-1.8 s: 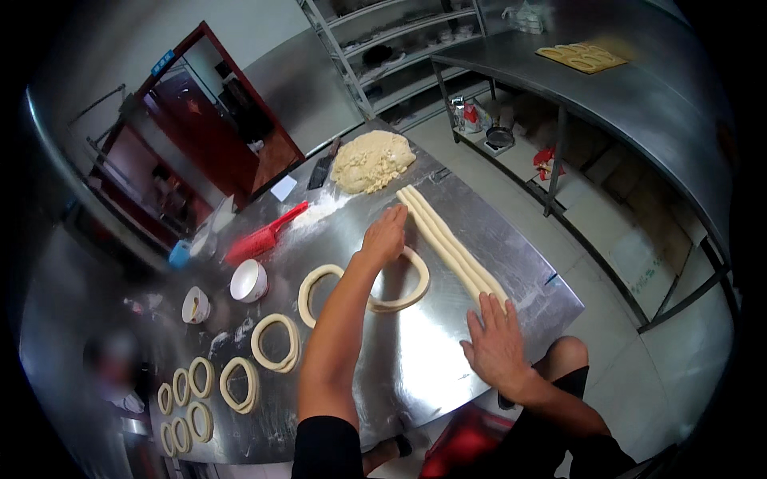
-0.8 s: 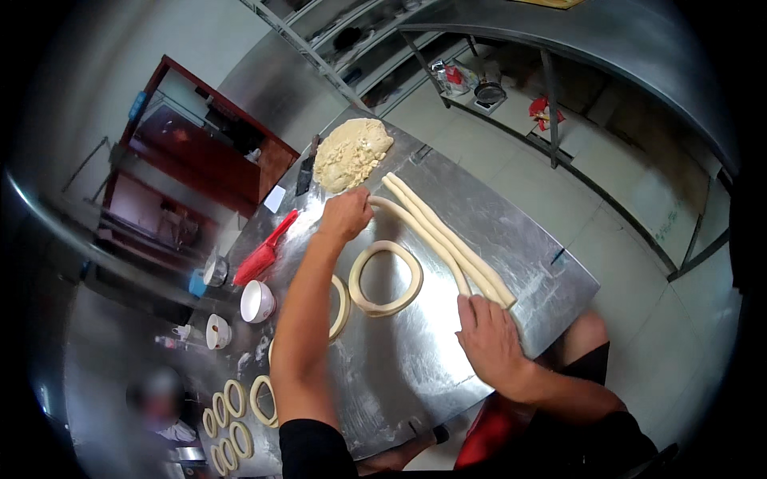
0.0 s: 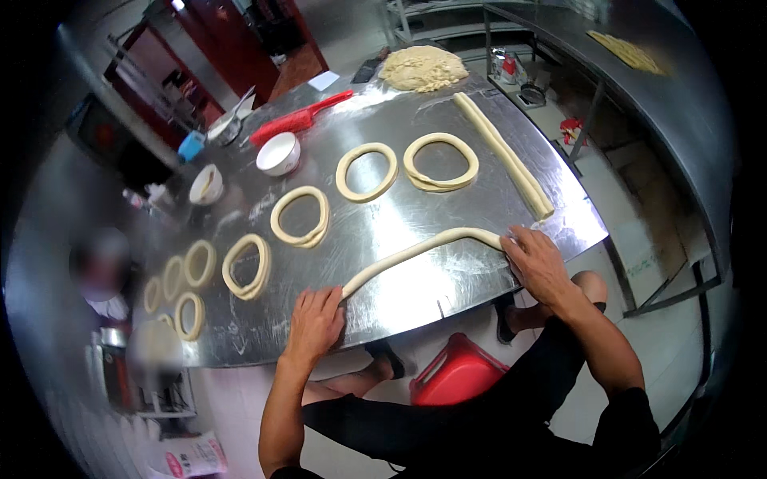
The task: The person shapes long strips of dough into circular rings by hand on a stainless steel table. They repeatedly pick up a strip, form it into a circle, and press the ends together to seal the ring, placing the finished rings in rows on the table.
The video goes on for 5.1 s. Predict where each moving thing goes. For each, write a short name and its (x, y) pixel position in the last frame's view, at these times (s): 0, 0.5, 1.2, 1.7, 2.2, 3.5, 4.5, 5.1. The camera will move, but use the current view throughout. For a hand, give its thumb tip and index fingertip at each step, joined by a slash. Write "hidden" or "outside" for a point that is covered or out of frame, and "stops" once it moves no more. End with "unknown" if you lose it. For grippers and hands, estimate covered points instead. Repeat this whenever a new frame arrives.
long dough strip: (419, 248) (412, 252) (388, 226) (392, 218) (396, 219) stops
left hand: (341, 308)/(340, 288) (351, 300)/(341, 292) (358, 260)/(345, 260) (374, 298)/(375, 273) (419, 291)/(409, 272) (399, 288)/(399, 278) (408, 287)/(409, 279) (409, 286)/(406, 270)
right hand: (512, 259)/(507, 240) (484, 253)/(485, 237) (434, 237)/(442, 224) (446, 271)/(438, 258) (429, 281)/(421, 266) (427, 292)/(417, 273) (421, 283)/(420, 274) (421, 280)/(419, 269)

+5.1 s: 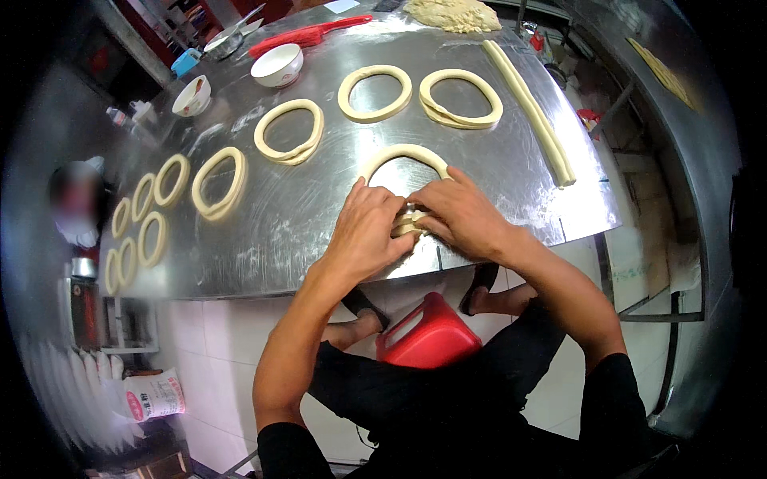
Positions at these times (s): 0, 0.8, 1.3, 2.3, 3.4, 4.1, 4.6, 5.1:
left hand: (406, 228)/(405, 209) (418, 227)/(413, 214) (414, 226)/(408, 215) (445, 189)/(434, 188) (387, 217)/(386, 209) (381, 223)/(386, 211) (383, 230)/(380, 208) (379, 219)/(383, 210)
right hand: (421, 222)/(421, 210) (431, 227)/(425, 210) (424, 218)/(420, 208) (442, 127)/(452, 116) (405, 216)/(409, 209) (397, 222)/(400, 214) (394, 225)/(400, 217) (392, 224)/(393, 213)

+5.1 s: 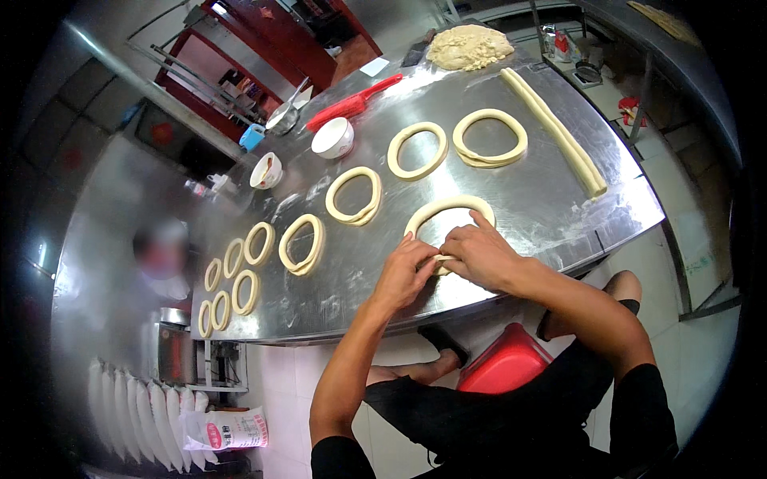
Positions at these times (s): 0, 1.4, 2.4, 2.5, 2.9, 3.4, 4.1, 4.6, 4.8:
left hand: (434, 262)/(437, 252) (464, 255)/(460, 237) (445, 265)/(443, 249) (445, 262)/(444, 245) (439, 258)/(440, 244) (440, 255)/(441, 241) (435, 261)/(437, 251) (451, 262)/(448, 242) (454, 260)/(453, 241)
right hand: (444, 264)/(446, 254) (478, 243)/(474, 236) (457, 259)/(464, 249) (458, 257)/(463, 246) (448, 258)/(457, 246) (451, 252)/(461, 241) (455, 262)/(470, 251) (466, 262)/(463, 253) (470, 258)/(469, 249)

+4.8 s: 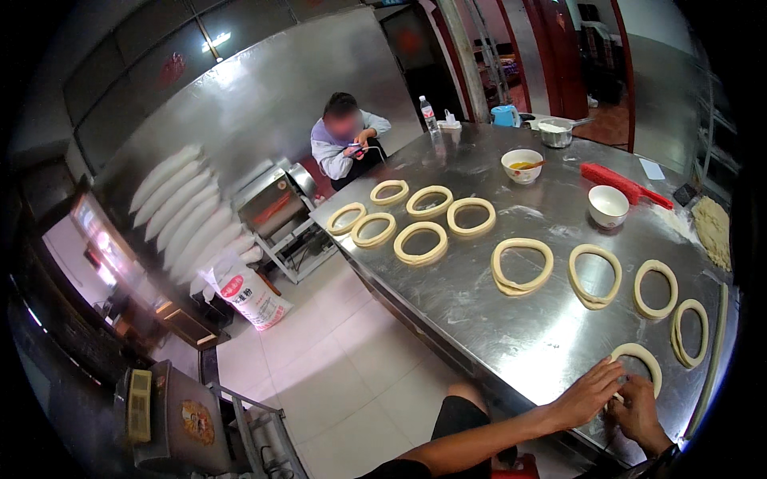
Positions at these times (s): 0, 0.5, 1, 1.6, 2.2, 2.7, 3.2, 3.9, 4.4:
left hand: (603, 397)/(616, 383) (604, 399)/(619, 380) (606, 397)/(617, 384) (604, 396)/(614, 384) (613, 401)/(611, 398) (615, 405)/(613, 400) (616, 402)/(614, 402) (611, 411)/(614, 403) (602, 407)/(607, 400)
right hand: (611, 406)/(615, 399) (614, 410)/(621, 400) (613, 409)/(619, 400) (613, 413)/(620, 408) (671, 371)/(693, 327) (639, 409)/(652, 370) (635, 415)/(647, 381) (642, 413)/(653, 386) (649, 410)/(657, 387)

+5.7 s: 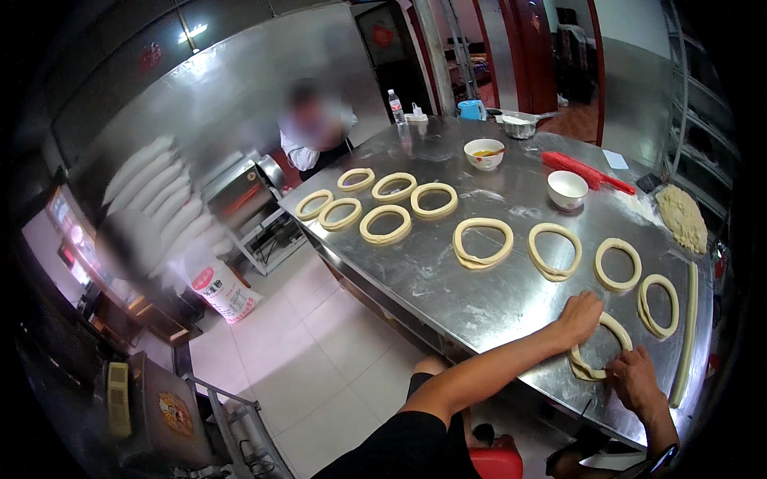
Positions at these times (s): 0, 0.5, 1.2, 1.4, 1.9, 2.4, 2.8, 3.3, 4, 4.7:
long dough strip: (609, 321) (606, 319) (607, 315) (610, 313) (616, 321) (541, 252) (486, 256) (485, 262) (525, 274) (517, 275)
left hand: (593, 321)/(592, 313) (594, 319)/(592, 312) (596, 315)/(589, 308) (600, 318)/(589, 313) (613, 316)/(608, 329) (524, 247)/(529, 260) (469, 250)/(474, 264) (462, 268)/(453, 264) (508, 274)/(502, 274) (498, 335)/(500, 327)
right hand: (610, 379)/(610, 376) (610, 380)/(609, 379) (613, 333)/(620, 323) (618, 322)/(625, 316) (637, 322)/(634, 332) (560, 258)/(557, 271) (496, 257)/(499, 270) (496, 269)/(502, 261) (537, 281)/(537, 280) (539, 307)/(545, 280)

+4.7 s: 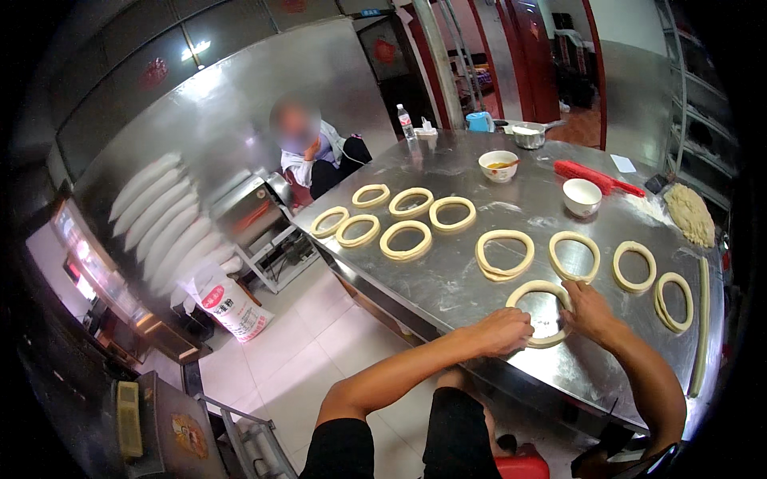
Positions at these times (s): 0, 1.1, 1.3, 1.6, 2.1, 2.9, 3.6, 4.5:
long dough strip: (701, 327) (705, 312) (707, 319) (698, 324) (696, 330) (665, 345) (619, 348) (648, 357)
left hand: (523, 345)/(525, 338) (645, 305)/(655, 284) (674, 295)/(686, 277) (689, 275)/(701, 265) (683, 274)/(686, 269) (628, 297)/(631, 290) (606, 352)/(603, 344) (576, 376)/(587, 357)
right hand: (561, 315)/(566, 288) (682, 376)/(696, 355) (673, 385)/(690, 365) (668, 384)/(683, 369) (666, 386)/(678, 370) (678, 382)/(681, 380) (617, 357)/(624, 350) (671, 411)/(678, 393)

